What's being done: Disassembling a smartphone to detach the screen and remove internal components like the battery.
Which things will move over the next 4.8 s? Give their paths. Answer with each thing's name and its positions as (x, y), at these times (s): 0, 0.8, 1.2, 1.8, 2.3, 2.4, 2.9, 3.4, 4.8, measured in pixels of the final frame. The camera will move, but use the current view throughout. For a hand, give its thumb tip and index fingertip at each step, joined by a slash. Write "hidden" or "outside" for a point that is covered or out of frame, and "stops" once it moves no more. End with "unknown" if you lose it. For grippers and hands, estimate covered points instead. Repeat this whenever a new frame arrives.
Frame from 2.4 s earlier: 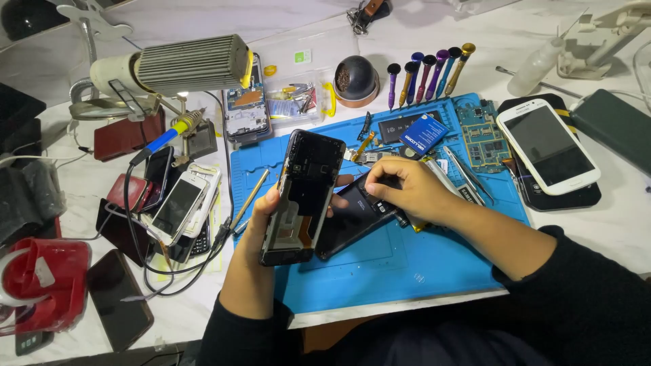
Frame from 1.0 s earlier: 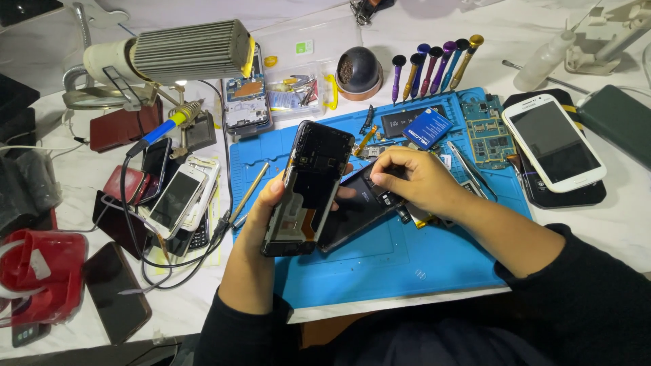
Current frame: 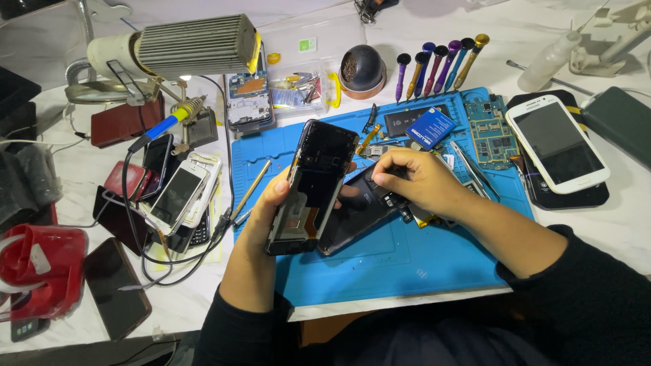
silver and black phone midframe: (311, 188) (310, 189) (309, 190) (302, 184) (335, 187) (337, 185) (349, 186) (350, 188) (351, 192)
dark purple phone back cover: (359, 210) (359, 210) (359, 210) (359, 210) (359, 210) (359, 210) (375, 209) (376, 204) hidden
left hand: (288, 186)/(330, 167) (283, 180)/(336, 165) (280, 180)/(338, 161) (269, 204)/(310, 146) (343, 221)/(328, 145) (344, 221)/(328, 146) (363, 219)/(341, 156) (365, 212)/(352, 156) (357, 220)/(360, 164)
right hand: (376, 179)/(377, 182) (375, 178)/(377, 182) (375, 179)/(377, 182) (376, 178)/(377, 182) (376, 177)/(376, 179) (375, 175)/(374, 178) (379, 167)/(373, 172) (382, 168)/(366, 161) (395, 157)/(374, 142)

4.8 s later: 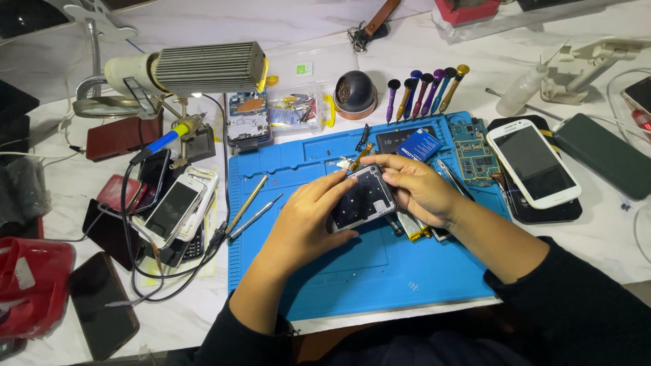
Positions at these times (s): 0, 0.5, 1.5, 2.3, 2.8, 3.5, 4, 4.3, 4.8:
silver and black phone midframe: (345, 206) (347, 206) (354, 205) (359, 191) (356, 181) (365, 182) (373, 215) (384, 223) (344, 178)
left hand: (350, 233)/(354, 179) (351, 232)/(357, 183) (362, 235)/(363, 184) (313, 178)/(315, 197) (308, 175)/(313, 190) (346, 217)/(354, 200) (342, 206)/(360, 194) (362, 229)/(371, 188) (340, 192)/(308, 159)
right hand: (385, 175)/(366, 160) (379, 176)/(363, 167) (377, 171)/(364, 171) (394, 161)/(379, 156) (391, 163)/(378, 152) (401, 149)/(391, 162) (384, 157)/(373, 177) (388, 163)/(375, 182) (352, 227)/(354, 176)

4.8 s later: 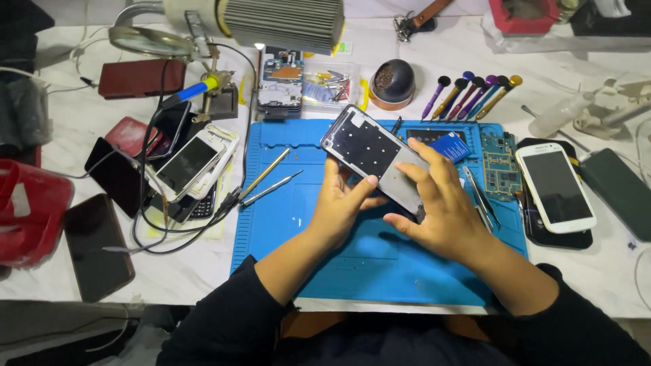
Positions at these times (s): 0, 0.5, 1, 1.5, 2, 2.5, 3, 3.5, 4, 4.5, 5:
silver and black phone midframe: (384, 165) (385, 176) (381, 185) (387, 187) (385, 187) (383, 185) (383, 185) (415, 157) (405, 165) (393, 179) (386, 179)
dark purple phone back cover: hidden (378, 190) (372, 199) (378, 200) (376, 201) (374, 201) (375, 201) (385, 186) (390, 184) (385, 194) (380, 195)
left hand: (374, 179)/(344, 138) (388, 203)/(360, 145) (385, 221)/(379, 150) (388, 222)/(377, 147) (396, 223)/(377, 148) (398, 221)/(378, 144) (399, 222)/(380, 146) (403, 216)/(383, 143) (402, 208)/(384, 154) (399, 214)/(376, 143) (396, 216)/(374, 145)
right hand: (385, 216)/(398, 164) (399, 228)/(413, 186) (420, 226)/(417, 193) (426, 224)/(418, 191) (417, 231)/(422, 196) (413, 232)/(420, 196) (417, 229)/(419, 195) (476, 202)/(449, 183) (470, 199)/(442, 188) (443, 210)/(428, 193) (426, 219)/(421, 195)

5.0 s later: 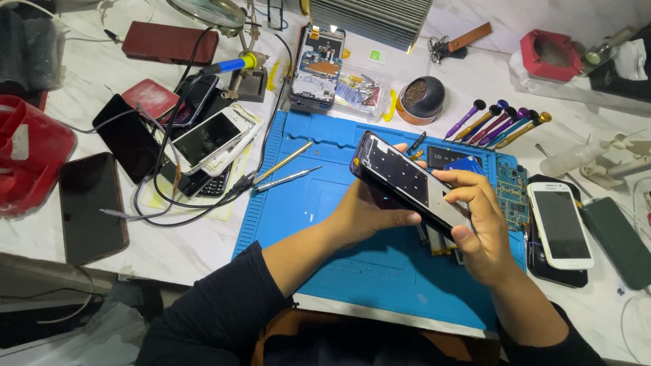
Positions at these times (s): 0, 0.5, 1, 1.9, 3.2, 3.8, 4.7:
silver and black phone midframe: (415, 185) (412, 186) (411, 186) (405, 186) (404, 191) (400, 188) (393, 184)
left hand: (422, 222)/(406, 150) (420, 220)/(405, 150) (423, 218)/(406, 149) (418, 217)/(407, 158) (408, 210)/(406, 159) (404, 219)/(413, 150) (400, 185)/(395, 163)
right hand: (454, 229)/(445, 206) (443, 232)/(442, 206) (440, 235)/(442, 206) (426, 244)/(431, 212) (440, 246)/(437, 227) (459, 203)/(446, 234) (437, 225)/(448, 251)

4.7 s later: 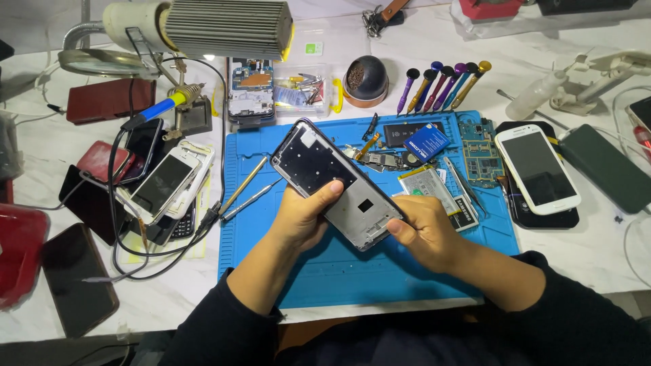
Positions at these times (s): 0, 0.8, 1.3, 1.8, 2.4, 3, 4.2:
silver and black phone midframe: (338, 184) (338, 181) (344, 183) (346, 181) (347, 190) (350, 182) (403, 154)
dark purple phone back cover: hidden hidden (354, 183) hidden hidden (350, 195) (346, 194)
left hand: (345, 182)/(338, 161) (339, 180)/(333, 162) (345, 186)/(330, 149) (343, 182)/(327, 155) (342, 177)/(342, 155) (351, 180)/(346, 159) (328, 164)/(361, 173)
right hand: (386, 215)/(409, 236) (386, 206)/(395, 233) (366, 258)/(390, 249) (366, 253)/(389, 246) (387, 198)/(381, 169) (363, 224)/(360, 184) (422, 147)/(431, 130)

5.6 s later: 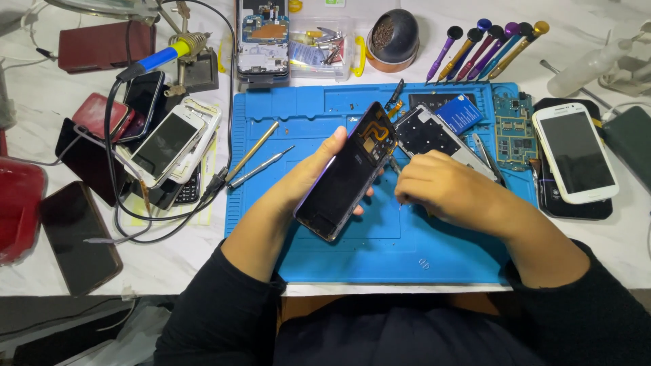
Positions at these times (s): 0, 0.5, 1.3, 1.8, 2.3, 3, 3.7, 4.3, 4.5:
dark purple phone back cover: (346, 173) (359, 185) (359, 187) (356, 183) (353, 181) (357, 184) (358, 189) (360, 193) (362, 193)
small dark side button: (401, 205) (397, 171) hidden hidden hidden hidden hidden hidden hidden
left hand: (351, 129)/(382, 158) (370, 155)/(392, 158) (368, 157)/(389, 163) (366, 147)/(387, 159) (362, 141)/(386, 152) (369, 151)/(390, 155) (372, 153)/(393, 155) stops
right hand: (402, 194)/(403, 200) (409, 161)/(401, 169) (400, 169)/(394, 172) (396, 167)/(390, 176) (399, 165)/(391, 165) (390, 168)/(391, 167) (399, 169)/(393, 178) (399, 174)/(391, 178) (398, 176)/(389, 180)

